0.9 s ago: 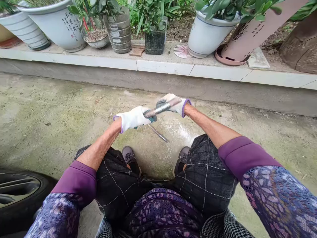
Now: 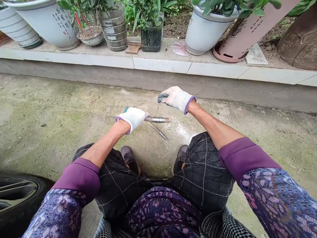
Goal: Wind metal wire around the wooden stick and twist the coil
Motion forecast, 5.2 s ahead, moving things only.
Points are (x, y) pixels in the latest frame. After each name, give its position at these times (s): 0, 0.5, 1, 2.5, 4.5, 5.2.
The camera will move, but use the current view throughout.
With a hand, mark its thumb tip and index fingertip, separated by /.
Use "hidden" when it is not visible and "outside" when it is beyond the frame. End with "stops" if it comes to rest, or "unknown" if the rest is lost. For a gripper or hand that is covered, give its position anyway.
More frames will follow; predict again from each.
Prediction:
thick wooden stick with wire coil: (151, 119) (138, 98) (153, 124) (148, 101) (143, 117) (145, 98)
thin stick wrapped with wire: (158, 130) (158, 132) (160, 132) (160, 131) (166, 136) (167, 131)
left hand: (141, 119)/(144, 120) (140, 108)/(142, 106) (142, 123)/(144, 124) (149, 113)/(151, 111) (141, 121)/(141, 120) (153, 103)/(149, 105)
right hand: (161, 101)/(159, 103) (156, 111)/(153, 114) (159, 105)/(158, 106) (161, 105)/(157, 107) (169, 126)/(168, 130) (161, 112)/(158, 115)

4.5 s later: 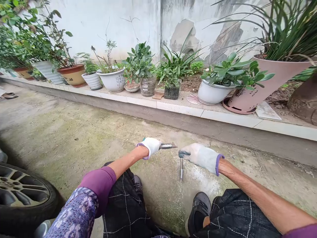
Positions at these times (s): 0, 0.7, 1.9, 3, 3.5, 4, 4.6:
thick wooden stick with wire coil: (161, 146) (166, 130) (169, 130) (163, 133) (160, 134) (172, 146) (166, 151)
thin stick wrapped with wire: (181, 169) (182, 163) (185, 159) (179, 162) (180, 159) (180, 166) (182, 168)
left hand: (159, 149)/(159, 148) (172, 135)/(169, 137) (169, 135)/(168, 134) unknown
right hand: (185, 158)/(184, 161) (178, 144)/(175, 147) (176, 142)/(175, 145) (177, 144)/(177, 147) (174, 148)/(173, 151) (179, 144)/(178, 147) (176, 150)/(175, 153)

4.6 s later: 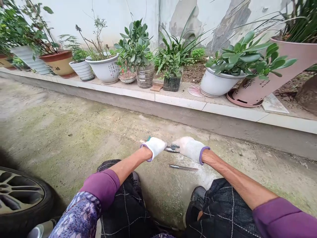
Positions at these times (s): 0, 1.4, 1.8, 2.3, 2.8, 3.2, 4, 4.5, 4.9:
thick wooden stick with wire coil: (165, 149) (159, 122) (158, 122) (162, 126) (165, 125) (166, 131) (159, 138) (165, 149) (165, 140)
left hand: (160, 147)/(161, 148) (166, 130)/(167, 123) (166, 130)/(166, 124) (169, 132)/(170, 128) (169, 126)/(171, 128) (172, 133)/(168, 133) (158, 143)/(159, 142) (161, 151)/(163, 151) (166, 146)/(166, 144)
right hand: (176, 149)/(175, 152) (182, 134)/(177, 136) (179, 143)/(175, 144) (173, 136)/(170, 136) (174, 138)/(171, 139) (171, 143)/(168, 145) (170, 148)/(167, 151) (175, 144)/(173, 147) (173, 142)/(170, 144)

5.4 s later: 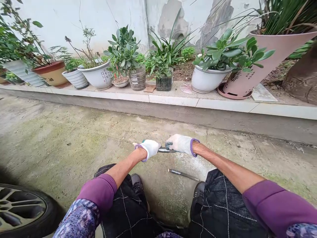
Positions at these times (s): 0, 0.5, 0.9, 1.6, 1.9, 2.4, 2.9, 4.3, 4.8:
thick wooden stick with wire coil: (160, 150) (162, 149) (163, 147) (162, 140) (154, 132) (164, 144) (159, 135) (164, 140) (154, 127)
thin stick wrapped with wire: (183, 175) (182, 168) (182, 174) (183, 169) (181, 178) (184, 169) (179, 174) (169, 163) (168, 164)
right hand: (170, 148)/(171, 151) (165, 145)/(166, 145) (172, 142)/(169, 145) (168, 142)/(168, 144) (164, 143)/(165, 146) (175, 135)/(172, 137) (167, 145)/(166, 147) (175, 134)/(173, 135) (167, 141)/(166, 144)

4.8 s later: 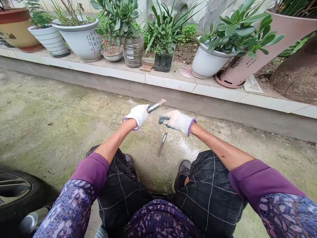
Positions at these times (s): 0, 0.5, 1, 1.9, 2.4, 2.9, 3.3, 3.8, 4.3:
thick wooden stick with wire coil: (150, 109) (157, 123) (144, 111) (145, 99) (164, 95) (172, 92) (158, 85) (139, 89) (123, 91)
thin stick wrapped with wire: (162, 144) (163, 146) (156, 145) (162, 144) (167, 145) (163, 147) (168, 153) (176, 147) (185, 154)
left hand: (150, 113)/(150, 113) (154, 123)/(156, 123) (144, 114)/(145, 114) (154, 108)/(155, 105) (177, 104)/(176, 100) (187, 96)/(182, 100) (168, 84)/(169, 94) (146, 86)/(148, 95) (131, 83)/(132, 90)
right hand: (163, 123)/(161, 126) (172, 116)/(169, 117) (155, 120)/(153, 123) (170, 110)/(169, 111) (191, 97)/(185, 94) (179, 128)/(170, 118) (171, 121)/(169, 121) (188, 122)/(182, 123) (205, 118)/(201, 121)

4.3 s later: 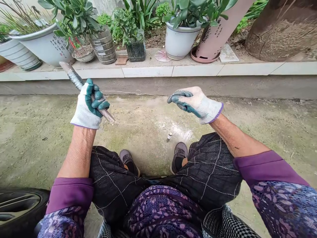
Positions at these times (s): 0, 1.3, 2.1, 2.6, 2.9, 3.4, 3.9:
thick wooden stick with wire coil: (85, 91) (103, 86) (113, 82) (128, 99) (135, 108) (111, 89) (144, 98)
thin stick wrapped with wire: (169, 138) (154, 138) (154, 138) (154, 138) (156, 133) (162, 130) (151, 138)
left hand: (92, 81)/(93, 88) (112, 79)/(114, 89) (126, 77)/(128, 90) unknown
right hand: (170, 100)/(169, 103) (151, 108)/(149, 105) (143, 115)/(142, 113) (158, 94)/(157, 99) (161, 92)/(161, 91) (169, 88)/(171, 91) (160, 95)/(163, 97)

